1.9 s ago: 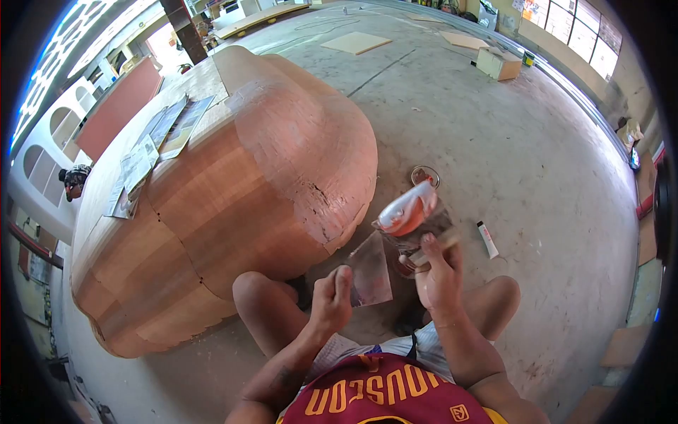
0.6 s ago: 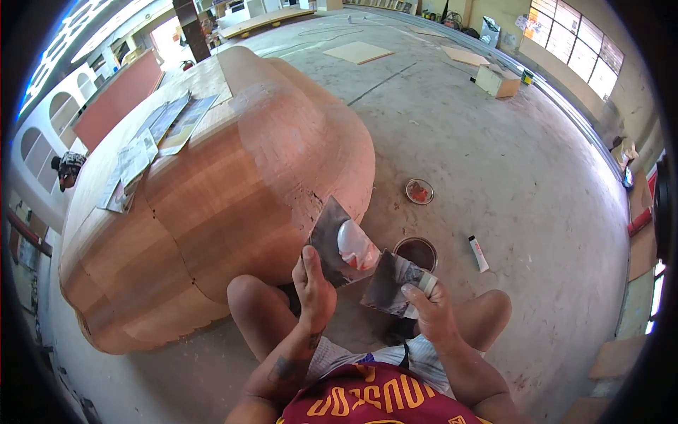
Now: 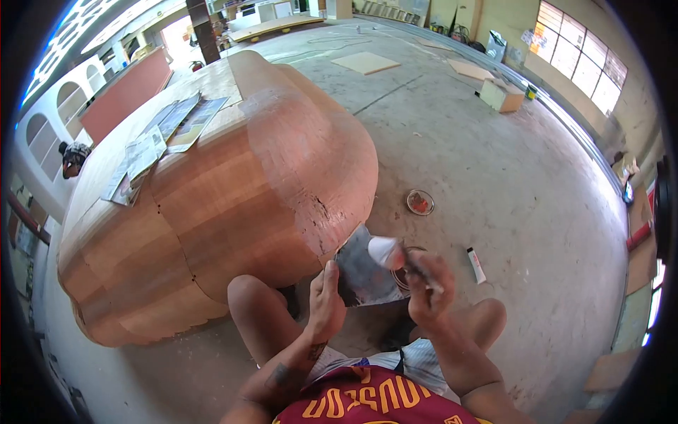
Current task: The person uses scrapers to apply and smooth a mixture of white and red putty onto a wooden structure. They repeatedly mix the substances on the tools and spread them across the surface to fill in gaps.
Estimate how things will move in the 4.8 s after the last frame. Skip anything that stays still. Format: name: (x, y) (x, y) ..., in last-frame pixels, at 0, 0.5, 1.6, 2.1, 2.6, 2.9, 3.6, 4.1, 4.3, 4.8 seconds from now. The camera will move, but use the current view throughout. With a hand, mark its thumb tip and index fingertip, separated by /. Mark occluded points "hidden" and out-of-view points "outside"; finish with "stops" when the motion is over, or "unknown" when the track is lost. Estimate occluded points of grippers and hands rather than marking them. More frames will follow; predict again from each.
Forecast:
plain metal scraper blade: (363, 270) (350, 254) (332, 252) (330, 252) (328, 251) (330, 254) (328, 252) (341, 250) (351, 253) (370, 279)
metal scraper with wooden grip: (411, 266) (376, 262) (340, 265) (340, 257) (359, 255) (381, 254) (410, 267) (404, 285) (394, 285) (391, 261)
left hand: (332, 265)/(350, 268) (322, 250)/(346, 244) (310, 255)/(334, 259) (311, 255)/(333, 258) (299, 252)/(324, 249) (295, 256)/(317, 243) (295, 252)/(317, 241) (304, 254)/(323, 250) (323, 253)/(331, 274) (355, 267)/(355, 285)
right hand: (408, 272)/(410, 251) (388, 279)/(378, 258) (356, 268)/(338, 251) (353, 275)/(335, 260) (375, 264)/(355, 244) (383, 272)/(393, 248) (417, 277)/(415, 260) (416, 285)/(415, 270) (404, 285)/(404, 270) (404, 262)/(402, 250)

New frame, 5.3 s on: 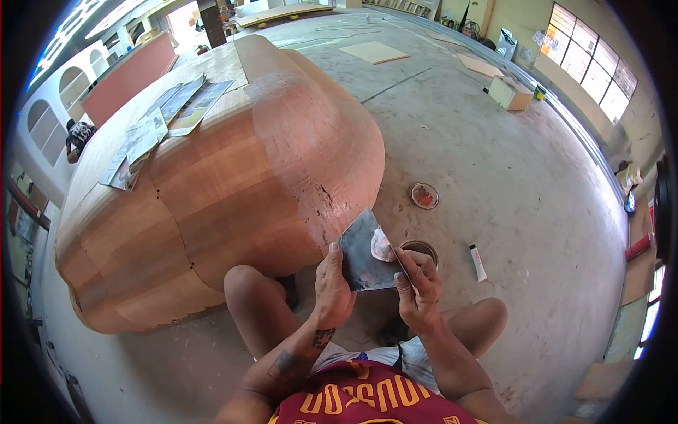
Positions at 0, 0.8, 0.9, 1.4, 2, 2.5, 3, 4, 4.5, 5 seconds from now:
plain metal scraper blade: (367, 253) (352, 240) (357, 243) (379, 276) (352, 239) (344, 241) (358, 258) (346, 250) (341, 249) (364, 248)
metal scraper with wooden grip: (399, 263) (396, 287) (397, 282) (439, 233) (396, 265) (363, 249) (360, 267) (388, 243) (385, 269) (417, 247)
left hand: (332, 243)/(357, 242) (320, 246)/(338, 251) (331, 251)/(343, 266) (355, 275)/(359, 279) (317, 237)/(342, 231) (316, 241)/(341, 237) (329, 255)/(353, 256) (310, 246)/(335, 235) (306, 246)/(328, 237) (328, 244)/(351, 236)
right hand: (395, 276)/(397, 253) (407, 292)/(401, 279) (407, 285)/(401, 273) (445, 247)/(440, 234) (412, 283)/(401, 258) (389, 265)/(371, 247) (374, 268)/(366, 258) (387, 263)/(394, 230) (389, 282)/(380, 256) (420, 269)/(430, 241)

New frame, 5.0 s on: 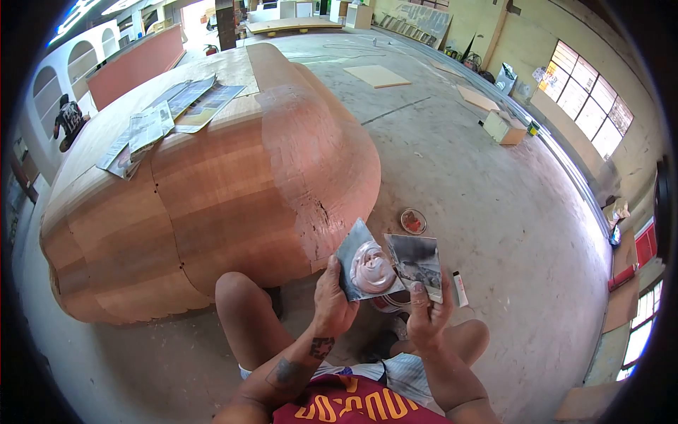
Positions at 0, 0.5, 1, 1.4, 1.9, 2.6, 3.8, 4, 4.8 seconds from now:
plain metal scraper blade: (363, 264) (357, 263) (345, 257) (364, 267) (344, 285) (235, 223) (295, 225) (315, 222) (328, 222)
metal scraper with wooden grip: (416, 266) (397, 286) (390, 300) (380, 297) (407, 254) (298, 184) (347, 218) (340, 232) (369, 247)
left hand: (330, 257)/(351, 252) (324, 254)/(344, 250) (312, 255)/(330, 255) (351, 269)/(349, 284) (328, 276)/(327, 291) (211, 220)/(227, 233) (265, 215)/(286, 213) (286, 212)/(310, 213) (299, 214)/(322, 214)
right hand: (418, 286)/(428, 261) (399, 298)/(399, 275) (405, 305)/(399, 295) (393, 299)/(389, 291) (425, 263)/(425, 251) (313, 188)/(301, 182) (356, 240)/(353, 219) (354, 250)/(342, 225) (368, 261)/(365, 239)

